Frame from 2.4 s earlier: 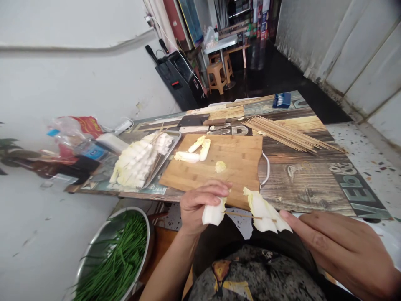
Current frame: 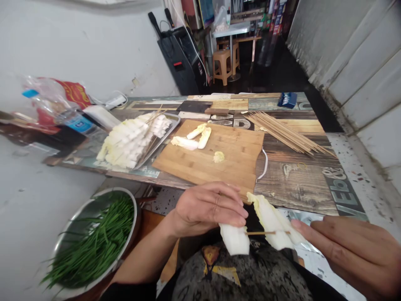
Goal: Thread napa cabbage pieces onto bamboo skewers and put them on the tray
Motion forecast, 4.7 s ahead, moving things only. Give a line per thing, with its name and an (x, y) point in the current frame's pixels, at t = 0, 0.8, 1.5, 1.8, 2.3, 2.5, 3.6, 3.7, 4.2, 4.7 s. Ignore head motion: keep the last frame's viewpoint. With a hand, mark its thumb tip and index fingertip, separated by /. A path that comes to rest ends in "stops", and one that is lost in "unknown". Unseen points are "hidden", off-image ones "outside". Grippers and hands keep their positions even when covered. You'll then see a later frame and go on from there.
bamboo skewer with cabbage pieces: (273, 227) (253, 217) (256, 173) (251, 144) (249, 157) (249, 158) (245, 155) (246, 155) (252, 151) (252, 163)
white napa cabbage piece: (235, 237) (227, 221) (242, 163) (239, 139) (239, 151) (240, 151) (237, 149) (237, 148) (242, 147) (238, 157)
left hand: (232, 226)/(250, 229) (230, 216)/(243, 210) (213, 176)/(213, 166) (216, 179)/(223, 166) (246, 183)/(243, 159) (247, 184)/(244, 160) (247, 183)/(245, 162) (247, 183)/(245, 161) (225, 170)/(221, 158) (224, 163)/(222, 141)
right hand: (321, 240)/(300, 224) (287, 229)/(266, 210) (277, 183)/(268, 181) (268, 168)/(258, 158) (266, 180)/(256, 171) (265, 181)/(256, 171) (256, 176)/(248, 169) (255, 176)/(249, 170) (269, 171)/(258, 163) (279, 181)/(267, 179)

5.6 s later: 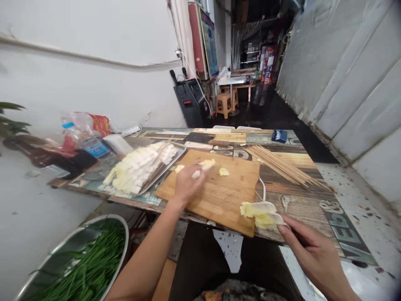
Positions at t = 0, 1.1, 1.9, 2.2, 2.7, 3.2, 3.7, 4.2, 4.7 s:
bamboo skewer with cabbage pieces: (263, 215) (260, 206) (271, 237) (270, 240) (270, 240) (271, 240) stops
white napa cabbage piece: (251, 210) (249, 200) (260, 234) (259, 238) (259, 238) (260, 239) stops
yellow-tipped napa cabbage piece: (204, 168) (221, 208) (232, 226) (229, 223) (229, 223) (230, 224) (232, 225) stops
left hand: (204, 171)/(206, 171) (223, 199)/(211, 187) (228, 228)/(233, 224) (229, 229)/(228, 227) (226, 229)/(229, 228) (226, 229)/(229, 228) (226, 230)/(233, 229) (227, 231)/(233, 230) (227, 232)/(236, 230)
right hand: (280, 226)/(273, 216) (277, 223)/(267, 206) (307, 258)/(284, 238) (308, 260)/(282, 241) (310, 261)/(282, 242) (312, 262)/(283, 241) (314, 262)/(286, 244) (316, 266)/(286, 244) (319, 271)/(287, 244)

